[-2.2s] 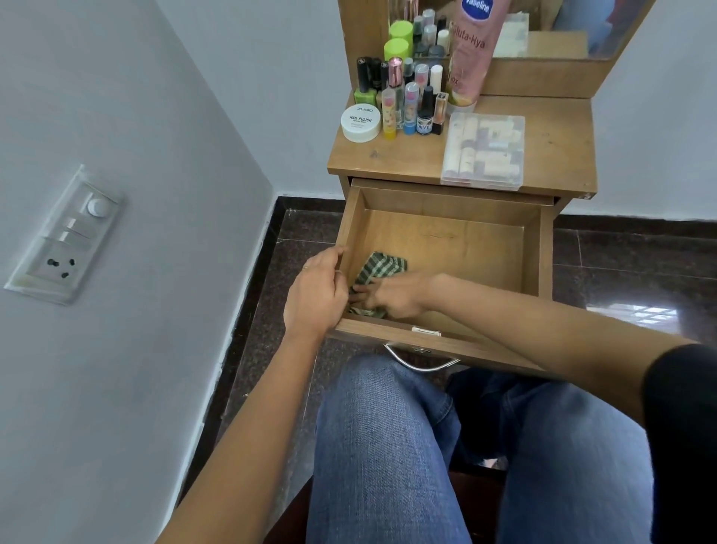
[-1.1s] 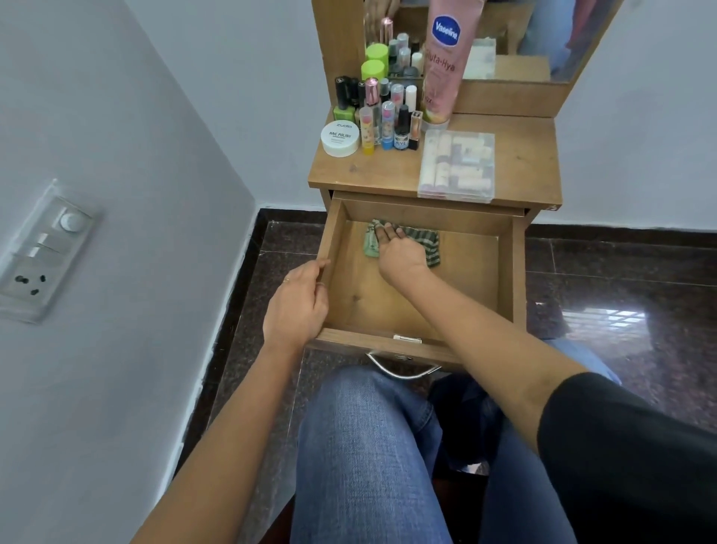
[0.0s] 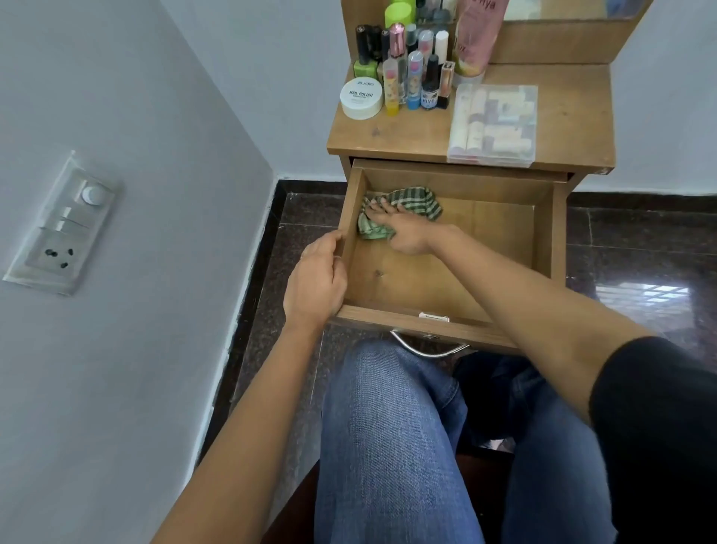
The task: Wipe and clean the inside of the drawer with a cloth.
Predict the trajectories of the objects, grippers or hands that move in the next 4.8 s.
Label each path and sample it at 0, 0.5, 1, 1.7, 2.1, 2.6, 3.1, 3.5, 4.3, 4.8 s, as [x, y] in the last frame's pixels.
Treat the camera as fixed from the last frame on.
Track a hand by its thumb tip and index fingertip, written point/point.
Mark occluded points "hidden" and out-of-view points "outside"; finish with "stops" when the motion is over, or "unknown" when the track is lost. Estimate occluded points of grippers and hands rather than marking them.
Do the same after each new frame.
green checkered cloth: [397, 211] [376, 266] [418, 275] [389, 267] [387, 255] [419, 230] [418, 228] [435, 219] [474, 221] [509, 230]
left hand: [332, 259]/[343, 231] [333, 258]/[342, 231] [332, 257]/[342, 233] [333, 259]/[343, 231] [335, 259]/[343, 234] [339, 256]/[346, 232] [457, 230]/[414, 213] [458, 245]/[440, 207] [494, 253]/[469, 204] [521, 235]/[520, 201]
right hand: [396, 240]/[366, 208] [409, 296]/[360, 291] [452, 298]/[402, 302] [411, 289]/[359, 291] [403, 274]/[354, 263] [416, 254]/[403, 214] [535, 250]/[529, 210] [533, 249]/[527, 211] [535, 247]/[565, 210] [536, 251]/[562, 210]

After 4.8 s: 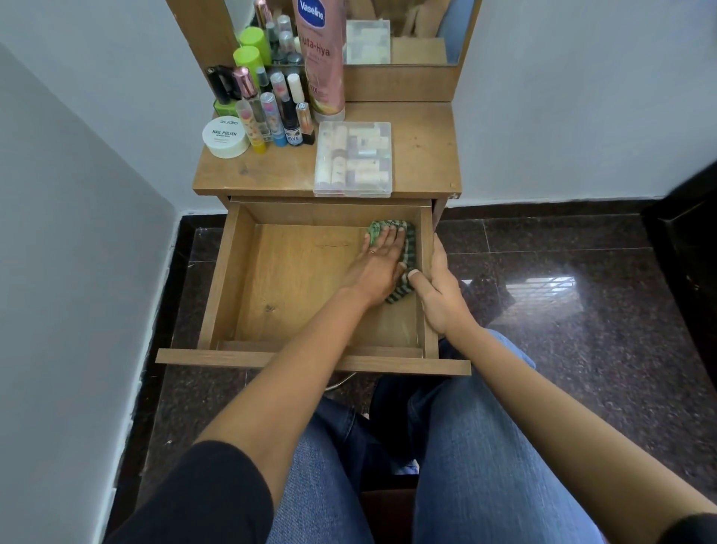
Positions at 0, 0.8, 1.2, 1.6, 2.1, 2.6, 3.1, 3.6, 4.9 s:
green checkered cloth: [393, 254] [389, 270] [386, 298] [388, 322] [389, 317] [310, 317] [383, 321] [387, 294] [358, 317]
left hand: [403, 258]/[399, 225] [364, 289]/[409, 255] [356, 313]/[409, 296] [364, 321]/[407, 340] [374, 325]/[415, 336] [283, 323]/[326, 336] [357, 330]/[401, 341] [358, 293]/[413, 291] [333, 329]/[375, 338]

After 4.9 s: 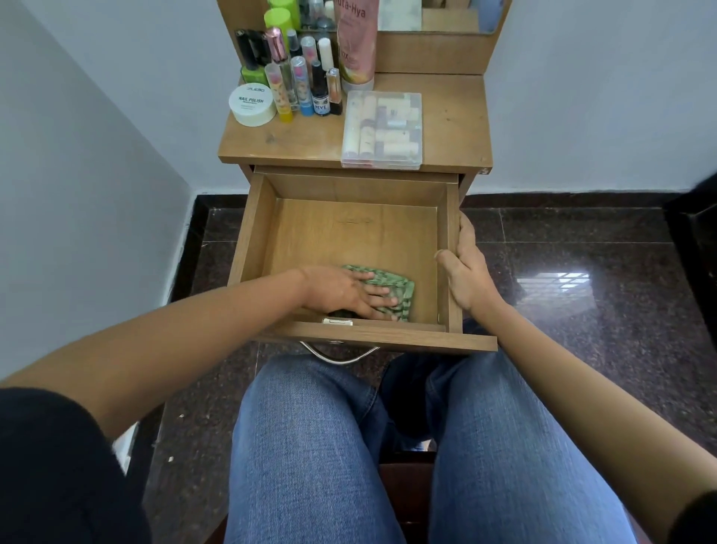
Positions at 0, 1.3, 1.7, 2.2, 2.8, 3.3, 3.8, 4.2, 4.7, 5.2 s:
green checkered cloth: [379, 293] [410, 292] [413, 230] [414, 229] [407, 224] [324, 223] [320, 235] [312, 226] [279, 221] [280, 226]
left hand: [354, 304]/[396, 315] [384, 294]/[436, 302] [403, 254]/[429, 220] [404, 243]/[432, 210] [421, 239]/[426, 199] [328, 230]/[324, 195] [278, 249]/[263, 209] [263, 262]/[250, 221] [252, 262]/[245, 222] [244, 266]/[243, 228]
right hand: [440, 252]/[453, 212] [440, 253]/[452, 212] [438, 253]/[453, 211] [439, 254]/[455, 213] [439, 257]/[455, 212] [440, 254]/[453, 212] [390, 252]/[368, 213] [304, 246]/[325, 206] [284, 257]/[281, 202] [289, 244]/[280, 203]

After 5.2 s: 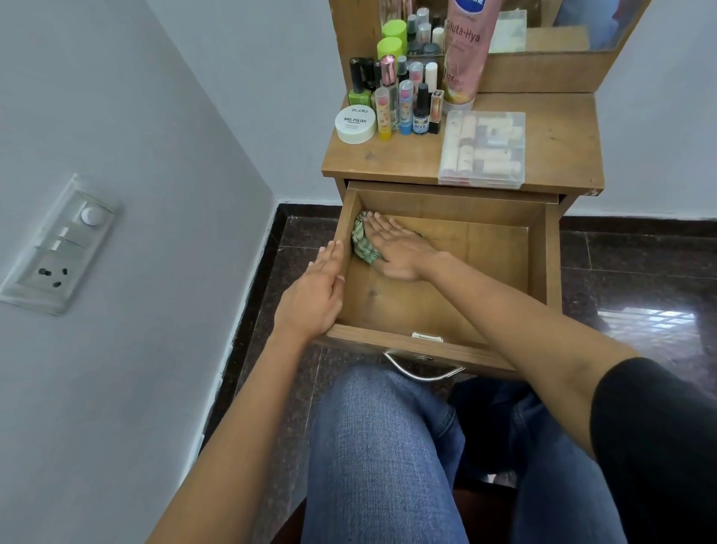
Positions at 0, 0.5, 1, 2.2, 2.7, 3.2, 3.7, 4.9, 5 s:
green checkered cloth: [366, 238] [371, 300] [388, 314] [369, 301] [415, 241] [418, 247] [413, 237] [401, 221] [409, 221]
right hand: [372, 256]/[367, 217] [375, 305]/[346, 284] [402, 316]/[370, 320] [388, 301]/[345, 298] [443, 252]/[417, 223] [442, 238]/[438, 224] [450, 246]/[426, 227] [421, 227]/[391, 211] [432, 226]/[400, 210]

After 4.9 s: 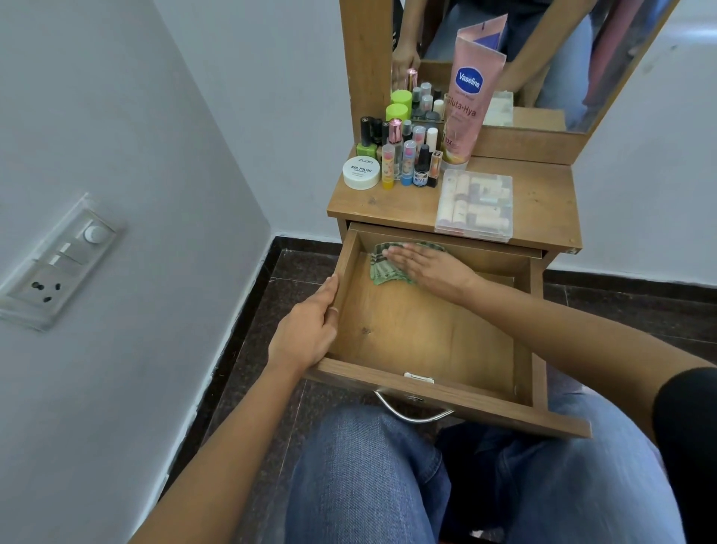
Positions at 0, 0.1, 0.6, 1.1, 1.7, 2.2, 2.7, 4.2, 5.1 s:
green checkered cloth: [398, 262] [405, 263] [401, 261] [396, 258] [469, 269] [382, 264] [382, 290] [348, 289] [344, 330]
left hand: [331, 307]/[337, 271] [331, 306]/[338, 270] [333, 308]/[337, 270] [331, 309]/[338, 271] [332, 308]/[338, 270] [324, 304]/[329, 269] [319, 302]/[325, 271] [320, 303]/[326, 270] [313, 300]/[318, 265]
right hand: [416, 269]/[388, 253] [426, 269]/[397, 252] [430, 271]/[400, 248] [422, 271]/[390, 246] [474, 291]/[460, 255] [398, 277]/[370, 253] [398, 303]/[363, 284] [336, 286]/[358, 262] [368, 352]/[348, 348]

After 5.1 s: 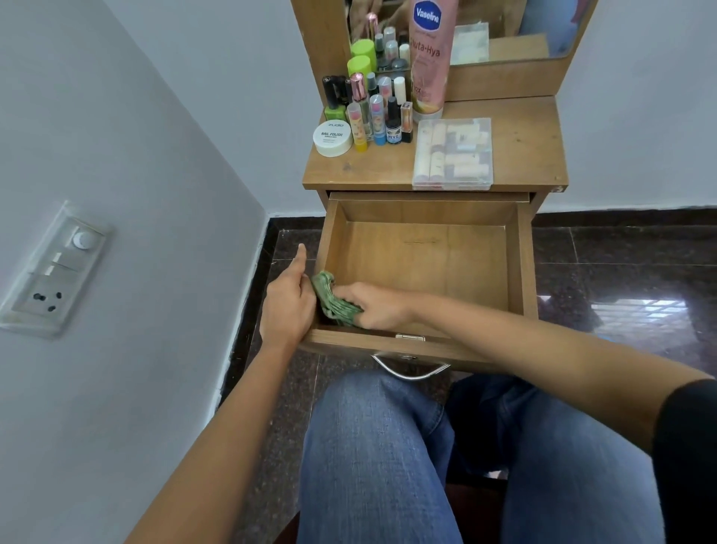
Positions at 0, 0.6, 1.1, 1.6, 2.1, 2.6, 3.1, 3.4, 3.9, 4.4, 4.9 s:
green checkered cloth: [335, 301] [389, 287] [442, 309] [428, 264] [458, 269] [503, 238] [504, 302] [497, 268] [503, 275] [505, 316] [350, 326]
left hand: [300, 275]/[301, 241] [300, 276]/[303, 245] [312, 279]/[314, 243] [313, 279]/[315, 244] [313, 277]/[313, 243] [312, 281]/[312, 247] [312, 282]/[312, 248] [312, 280]/[313, 247] [313, 280]/[314, 246] [307, 276]/[307, 244] [291, 275]/[287, 241]
right hand: [361, 319]/[341, 318] [408, 304]/[367, 293] [478, 327]/[420, 316] [433, 294]/[413, 259] [472, 279]/[445, 265] [494, 255]/[499, 228] [497, 316]/[496, 284] [503, 292]/[510, 246] [512, 300]/[513, 253] [527, 303]/[511, 297] [369, 326]/[344, 319]

